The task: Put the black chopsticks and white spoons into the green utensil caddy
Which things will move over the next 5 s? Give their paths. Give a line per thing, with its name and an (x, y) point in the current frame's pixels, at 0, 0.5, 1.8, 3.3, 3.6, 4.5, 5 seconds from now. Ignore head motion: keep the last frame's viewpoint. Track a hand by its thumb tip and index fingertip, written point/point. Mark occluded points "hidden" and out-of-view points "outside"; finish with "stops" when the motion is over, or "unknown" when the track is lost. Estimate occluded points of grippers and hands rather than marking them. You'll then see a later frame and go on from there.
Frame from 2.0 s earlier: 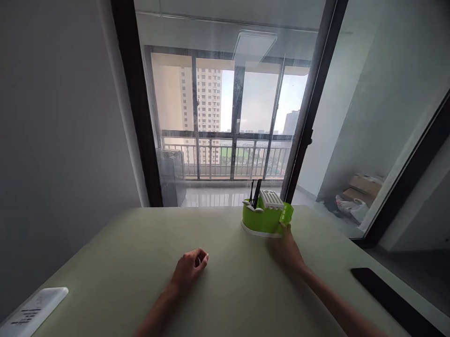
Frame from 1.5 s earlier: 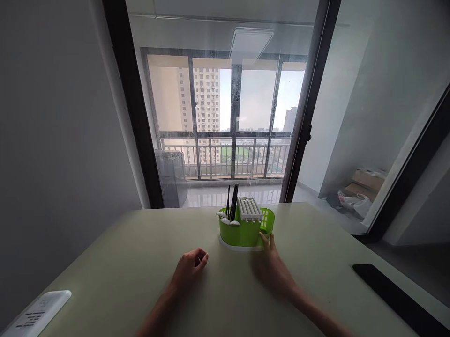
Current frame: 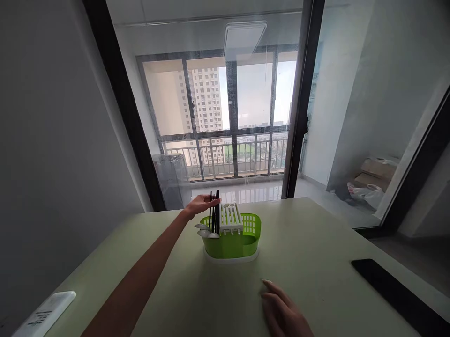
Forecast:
bunch of black chopsticks: (214, 213) (207, 211) (121, 300) (137, 290) stops
bunch of white spoons: (206, 231) (206, 231) (206, 231) (214, 236) (216, 236) (180, 224) (163, 269)
left hand: (220, 201)/(220, 200) (203, 191)/(204, 193) (156, 262)/(144, 261) (225, 242)/(221, 230) (225, 241)/(222, 237) (178, 206)/(177, 223) (179, 247)/(163, 255)

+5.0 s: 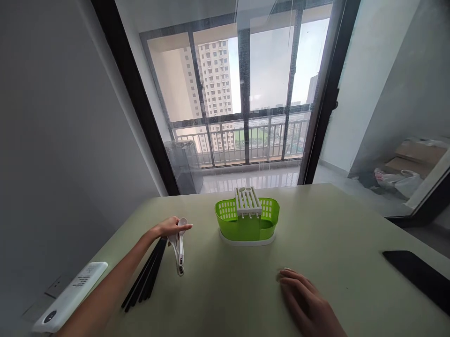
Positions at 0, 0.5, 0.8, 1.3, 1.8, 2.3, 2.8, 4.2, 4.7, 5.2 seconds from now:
green utensil caddy: (247, 219) (247, 219) (247, 219) (247, 219) (247, 219) (234, 210) (184, 204) (179, 206) stops
bunch of white spoons: (179, 246) (175, 253) (175, 254) (173, 257) (175, 244) stops
left hand: (193, 227)/(178, 234) (191, 233)/(176, 238) (191, 233)/(179, 239) (192, 228)/(184, 232) (219, 210)/(221, 200) (240, 213)/(241, 196) (181, 202)/(178, 188) (249, 243)/(253, 245) (255, 249)/(257, 248) (249, 246)/(251, 245)

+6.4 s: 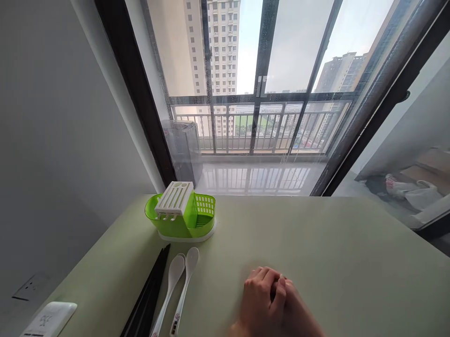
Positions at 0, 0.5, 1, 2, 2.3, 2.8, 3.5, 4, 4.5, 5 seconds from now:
bunch of black chopsticks: (148, 296) (148, 296) (148, 296) (141, 311) (140, 305) (138, 308) (116, 311) (178, 306) (246, 300) (256, 300)

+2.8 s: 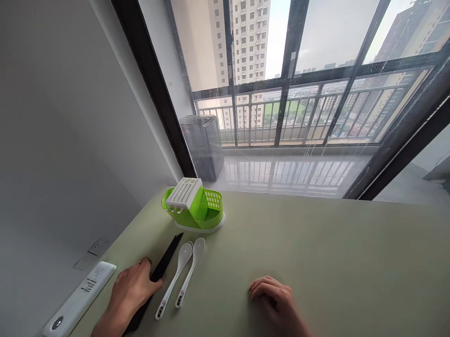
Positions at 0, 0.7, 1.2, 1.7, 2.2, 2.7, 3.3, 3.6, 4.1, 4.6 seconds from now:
bunch of black chopsticks: (157, 276) (142, 275) (184, 282) (240, 291) (250, 293) (258, 297) (256, 314) stops
bunch of white spoons: (182, 272) (182, 272) (182, 272) (182, 272) (182, 272) (182, 272) (182, 272) (182, 272) (188, 264) (243, 271)
left hand: (154, 279)/(151, 275) (145, 275)/(144, 274) unknown
right hand: (260, 296)/(253, 307) (261, 295)/(253, 307) (259, 293)/(252, 306) (280, 261)/(268, 248) (289, 253)/(271, 242) (287, 258)/(266, 247) (285, 260)/(268, 252) (283, 265)/(265, 256) (272, 283)/(257, 276) (275, 275)/(267, 248)

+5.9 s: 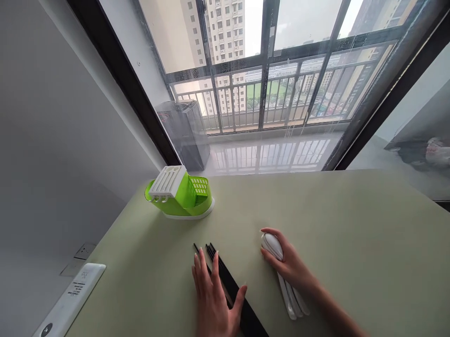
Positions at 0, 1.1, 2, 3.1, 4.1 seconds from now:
green utensil caddy: (180, 195) (180, 195) (209, 190) (272, 199) (272, 199)
bunch of black chopsticks: (233, 292) (247, 286) stops
bunch of white spoons: (285, 273) (293, 288) (293, 285) (296, 290) (296, 290)
left hand: (237, 281)/(220, 255) (159, 203)/(149, 186) (208, 187)/(204, 172) (224, 213)/(234, 208) (225, 229)/(229, 236)
right hand: (262, 248)/(261, 232) (279, 266)/(272, 243) (280, 264)/(271, 242) (281, 258)/(271, 242) (281, 258)/(271, 244)

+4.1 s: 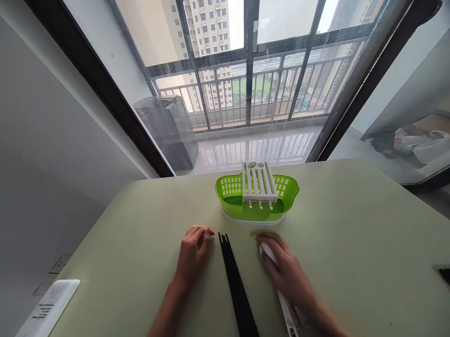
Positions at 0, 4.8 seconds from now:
left hand: (210, 231)/(215, 237) (214, 237)/(215, 255)

